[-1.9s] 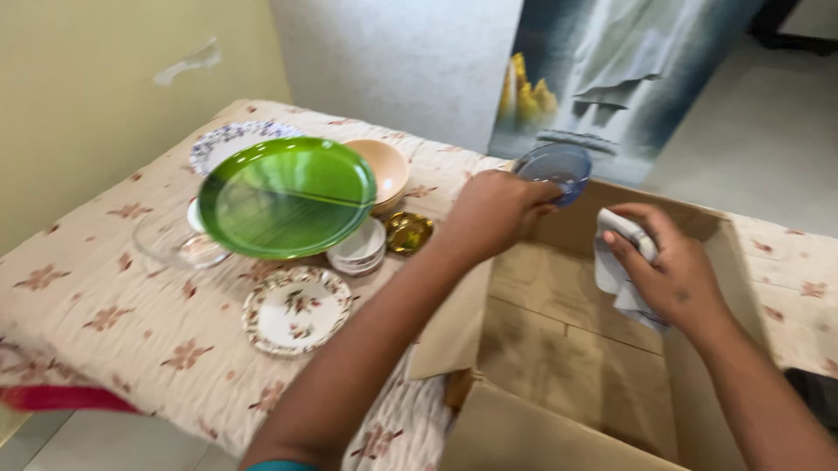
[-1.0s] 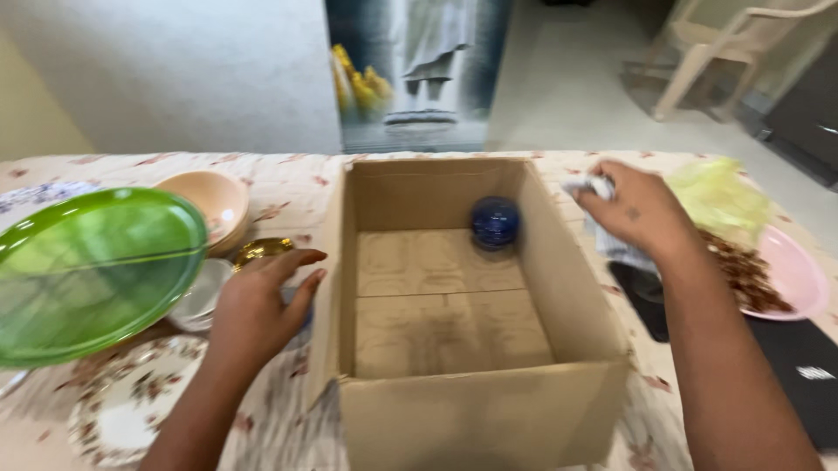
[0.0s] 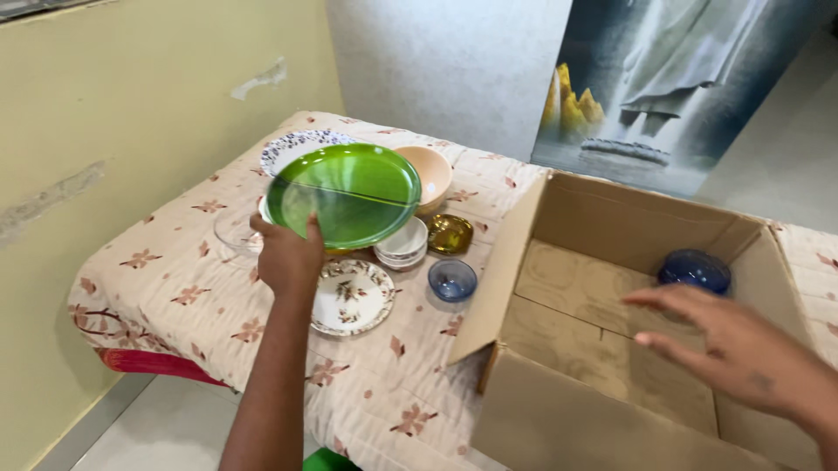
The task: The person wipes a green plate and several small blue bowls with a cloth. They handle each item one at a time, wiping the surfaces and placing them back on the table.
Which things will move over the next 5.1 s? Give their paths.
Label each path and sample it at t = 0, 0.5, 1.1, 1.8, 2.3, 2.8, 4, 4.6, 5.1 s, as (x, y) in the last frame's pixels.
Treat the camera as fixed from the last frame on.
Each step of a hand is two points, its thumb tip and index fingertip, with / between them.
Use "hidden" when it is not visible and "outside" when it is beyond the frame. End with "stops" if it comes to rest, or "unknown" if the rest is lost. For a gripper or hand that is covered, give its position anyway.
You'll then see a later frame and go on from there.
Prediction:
green leaf-pattern plate: (343, 196) (334, 214) outside outside outside outside outside outside outside
left hand: (311, 222)/(253, 221) (351, 232)/(331, 224) outside outside outside outside outside outside/(835, 325) outside/(836, 329)
right hand: (640, 341)/(633, 301) (785, 334)/(771, 317) outside outside outside unknown

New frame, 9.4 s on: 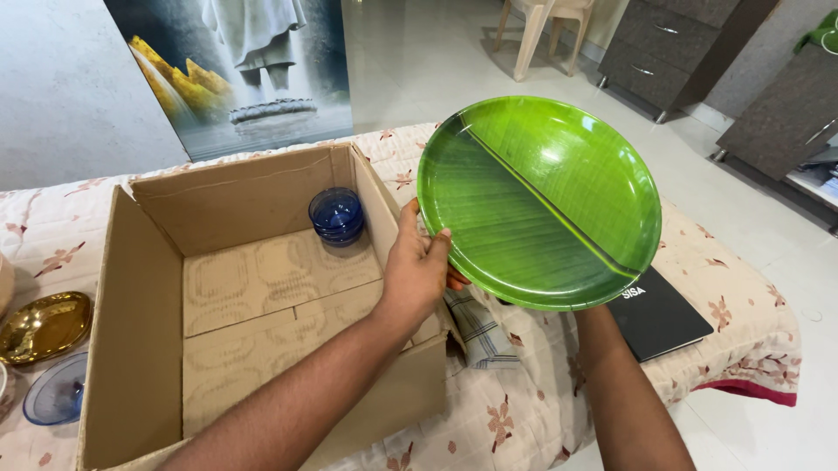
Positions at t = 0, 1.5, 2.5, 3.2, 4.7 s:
green leaf-pattern plate: (538, 203) (535, 204) (108, 190) (309, 229) (441, 165)
black SISA notebook: (649, 307) (649, 307) (649, 307) (649, 307) (580, 316)
left hand: (448, 230)/(429, 200) (445, 230)/(426, 197) outside (185, 312)/(172, 272) (333, 219)/(319, 196)

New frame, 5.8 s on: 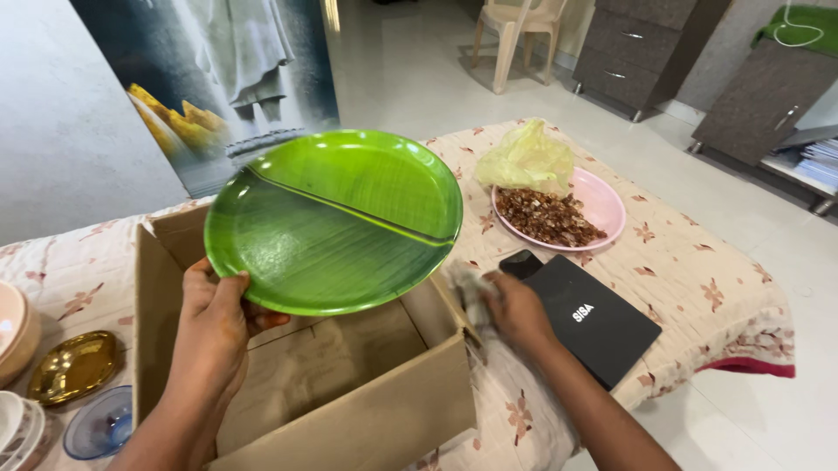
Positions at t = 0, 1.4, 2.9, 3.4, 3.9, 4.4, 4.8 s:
green leaf-pattern plate: (334, 222) (267, 203) (140, 184) (121, 188) (210, 190) (270, 213) (228, 182)
checked cloth: (471, 293) (197, 148) (169, 249) (207, 237) (290, 150) (192, 188) (280, 123)
left hand: (238, 267)/(231, 253) (196, 248)/(178, 208) (86, 264)/(36, 256) (157, 255)/(159, 243) (130, 256)/(166, 230) (179, 261)/(216, 247) (165, 285)/(162, 247)
right hand: (486, 293)/(488, 278) (223, 203)/(207, 145) (230, 281)/(192, 249) (229, 266)/(210, 256) (285, 183)/(298, 155) (205, 255)/(174, 196) (261, 181)/(276, 115)

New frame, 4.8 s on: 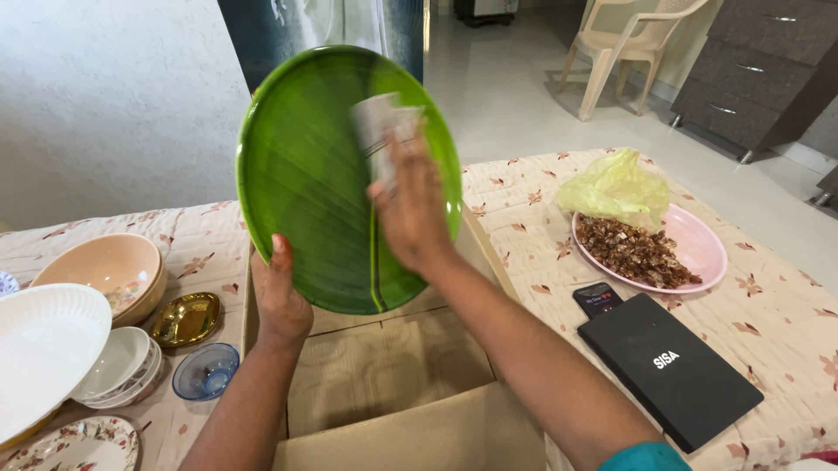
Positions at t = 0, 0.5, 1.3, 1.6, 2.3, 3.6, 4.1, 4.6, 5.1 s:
green leaf-pattern plate: (348, 181) (263, 187) (321, 171) (308, 184) (344, 197) (340, 181) (323, 178) (350, 204) (345, 192)
checked cloth: (389, 135) (323, 235) (454, 121) (297, 190) (311, 157) (432, 184) (452, 165) (355, 206) (350, 194)
black SISA notebook: (669, 366) (669, 366) (669, 366) (669, 366) (669, 366) (669, 366) (669, 366) (669, 366) (647, 352)
left hand: (289, 260)/(287, 228) (204, 232)/(220, 207) (253, 215)/(256, 191) (246, 229)/(260, 223) (290, 239)/(308, 256) (364, 261)/(377, 223) (274, 228)/(271, 214) (318, 238)/(311, 223) (313, 233)/(303, 213)
right hand: (372, 183)/(393, 127) (347, 251)/(338, 228) (453, 152)/(457, 132) (305, 251)/(298, 187) (333, 224)/(332, 175) (399, 178)/(395, 166) (425, 166)/(439, 155) (436, 252)/(435, 202) (657, 436)/(674, 342)

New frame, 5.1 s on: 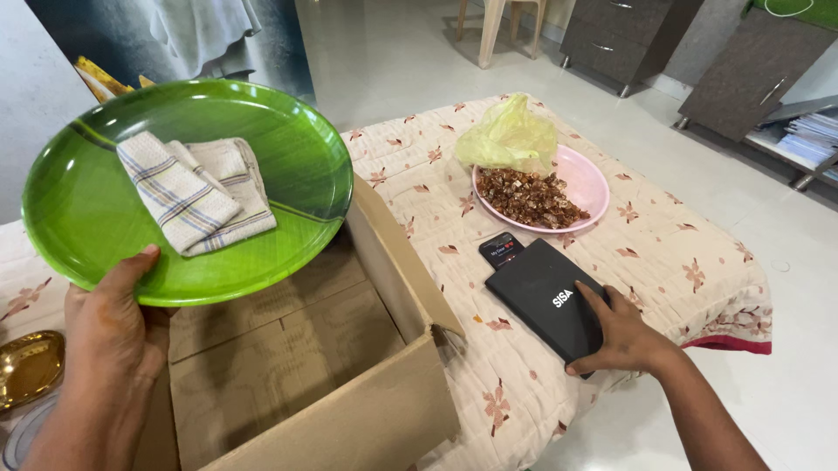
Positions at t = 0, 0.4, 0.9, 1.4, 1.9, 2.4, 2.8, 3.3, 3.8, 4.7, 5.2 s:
green leaf-pattern plate: (187, 191) (186, 202) (183, 209) (227, 211) (200, 201) (130, 184) (162, 182) (224, 211) (159, 185) (174, 153) (186, 212)
checked cloth: (196, 192) (196, 202) (194, 207) (229, 201) (95, 171) (106, 213) (236, 149) (205, 141) (128, 241) (378, 142) (141, 211)
black SISA notebook: (557, 301) (521, 271) (491, 256) (500, 258) stops
left hand: (150, 252)/(132, 228) (145, 258)/(134, 234) (142, 263)/(130, 240) (162, 263)/(166, 248) (90, 258)/(144, 249) (53, 291)/(93, 282) (85, 290)/(101, 287) (132, 291)/(162, 295) (89, 290)/(113, 291) (57, 253)/(85, 235) (116, 273)/(151, 295)
right hand: (573, 379)/(579, 285) (536, 329)/(545, 258) (495, 312)/(511, 245) (192, 296)/(193, 216) (150, 259)/(113, 207) (158, 276)/(116, 239) (246, 177)/(249, 119) (217, 164)/(192, 102) (147, 302)/(102, 250) (369, 117)/(333, 125) (124, 291)/(77, 221)

